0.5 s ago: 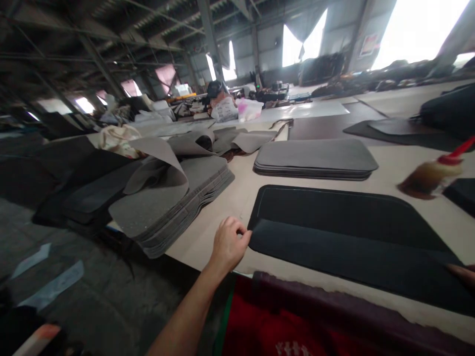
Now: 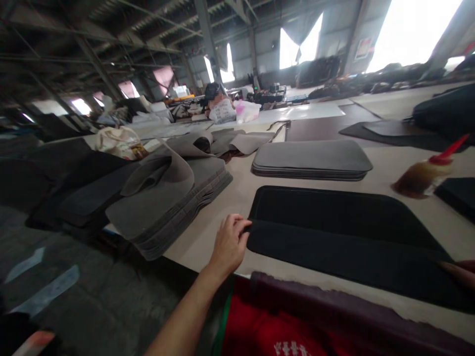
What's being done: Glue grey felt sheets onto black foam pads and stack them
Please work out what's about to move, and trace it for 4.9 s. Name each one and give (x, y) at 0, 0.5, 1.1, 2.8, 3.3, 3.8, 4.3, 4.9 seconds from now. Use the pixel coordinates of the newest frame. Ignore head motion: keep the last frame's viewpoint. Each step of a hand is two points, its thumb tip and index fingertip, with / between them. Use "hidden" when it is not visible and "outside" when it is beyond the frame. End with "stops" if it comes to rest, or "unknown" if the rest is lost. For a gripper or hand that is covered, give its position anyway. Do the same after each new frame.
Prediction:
glue bottle with red nozzle: (422, 178) (422, 178) (422, 178) (420, 172) (364, 202) (305, 228) (274, 231) (263, 229)
long black fabric strip: (345, 257) (346, 257) (329, 250) (329, 257) stops
left hand: (245, 232)/(250, 225) (261, 237)/(253, 232) (298, 248)/(299, 244) (253, 242)/(260, 233) (256, 247)/(261, 231) (257, 256)/(250, 210) stops

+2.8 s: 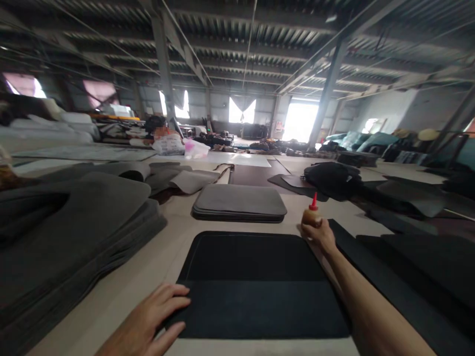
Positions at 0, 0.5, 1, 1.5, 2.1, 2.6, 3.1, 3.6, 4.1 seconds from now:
glue bottle with red nozzle: (311, 220) (279, 255) (231, 297) (199, 310) (185, 311) (182, 310) (187, 308) (202, 305) (279, 302)
left hand: (178, 322)/(190, 305) (182, 331)/(191, 302) (181, 346)/(180, 274) (182, 346)/(181, 274) (181, 346)/(182, 274) (181, 345)/(182, 274) (181, 343)/(183, 275) (182, 342)/(183, 276) (181, 334)/(184, 275)
right hand: (303, 224)/(314, 223) (286, 266)/(286, 241) (243, 288)/(243, 276) (211, 298)/(211, 290) (202, 292)/(203, 290) (200, 287)/(201, 287) (205, 285)/(206, 286) (216, 280)/(220, 283) (286, 279)/(291, 285)

